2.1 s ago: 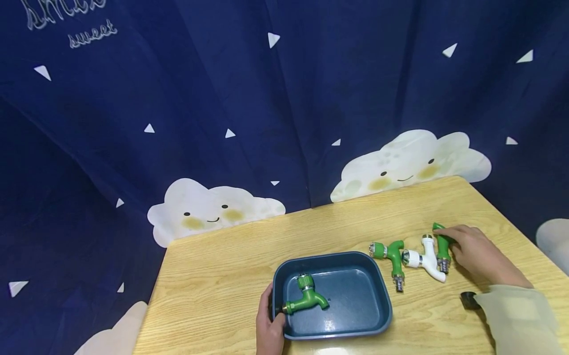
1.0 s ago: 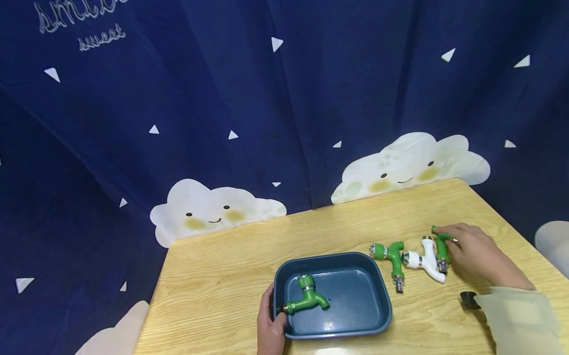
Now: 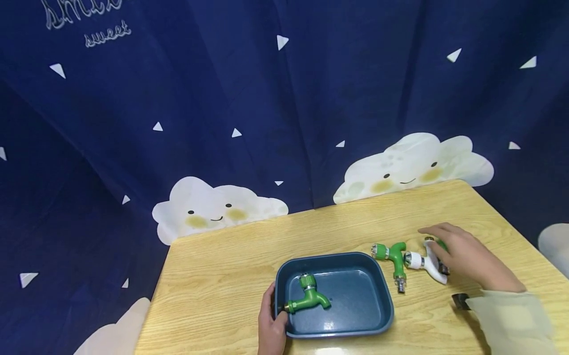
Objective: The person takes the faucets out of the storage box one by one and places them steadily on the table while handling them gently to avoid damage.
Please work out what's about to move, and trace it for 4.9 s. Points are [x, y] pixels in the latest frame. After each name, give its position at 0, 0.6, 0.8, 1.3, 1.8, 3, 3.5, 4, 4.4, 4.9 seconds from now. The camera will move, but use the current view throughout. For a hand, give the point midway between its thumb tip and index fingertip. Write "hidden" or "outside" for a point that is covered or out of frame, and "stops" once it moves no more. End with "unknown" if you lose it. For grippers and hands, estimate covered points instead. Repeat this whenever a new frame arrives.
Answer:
right hand: [424, 237] [407, 240] [402, 241] [386, 248] [368, 258] [345, 262] [329, 263] [316, 279] [311, 284] [305, 287]

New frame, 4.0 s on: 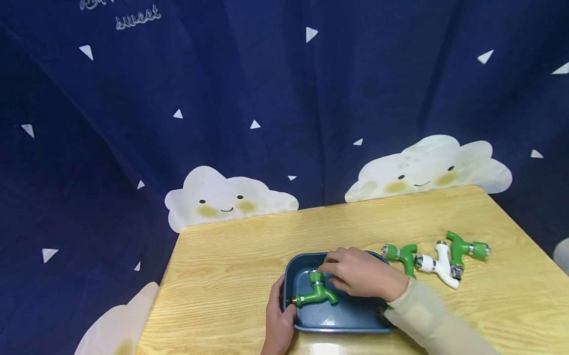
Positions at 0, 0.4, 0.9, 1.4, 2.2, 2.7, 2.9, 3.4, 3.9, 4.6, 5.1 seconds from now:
right hand: [327, 275] [322, 280] [315, 282] [312, 292] [313, 299] [313, 300] [313, 300] [314, 300] [316, 298] [318, 294] [320, 292]

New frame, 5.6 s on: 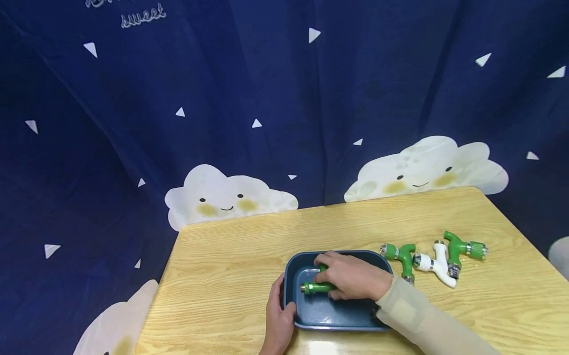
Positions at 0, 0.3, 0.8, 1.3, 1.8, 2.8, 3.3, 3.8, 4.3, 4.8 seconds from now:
green faucet with brass threaded end: [321, 286] [324, 284] [330, 281] [337, 276] [346, 270] [362, 265] [372, 260] [387, 253] [400, 247] [404, 245]
right hand: [322, 289] [325, 288] [332, 283] [337, 279] [345, 272] [359, 267] [369, 263] [382, 256] [394, 249] unknown

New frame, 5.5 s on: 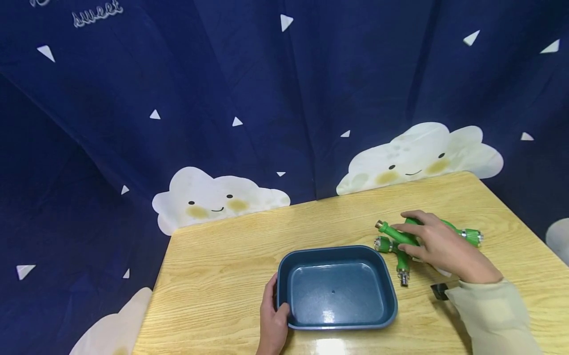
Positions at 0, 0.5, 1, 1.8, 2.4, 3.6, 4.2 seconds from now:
green faucet with brass threaded end: [403, 236] [396, 233] [392, 232] [385, 226] [381, 223] [378, 225] [383, 226]
right hand: [398, 237] [390, 235] [386, 234] [381, 228] [378, 226] [374, 227] [388, 226]

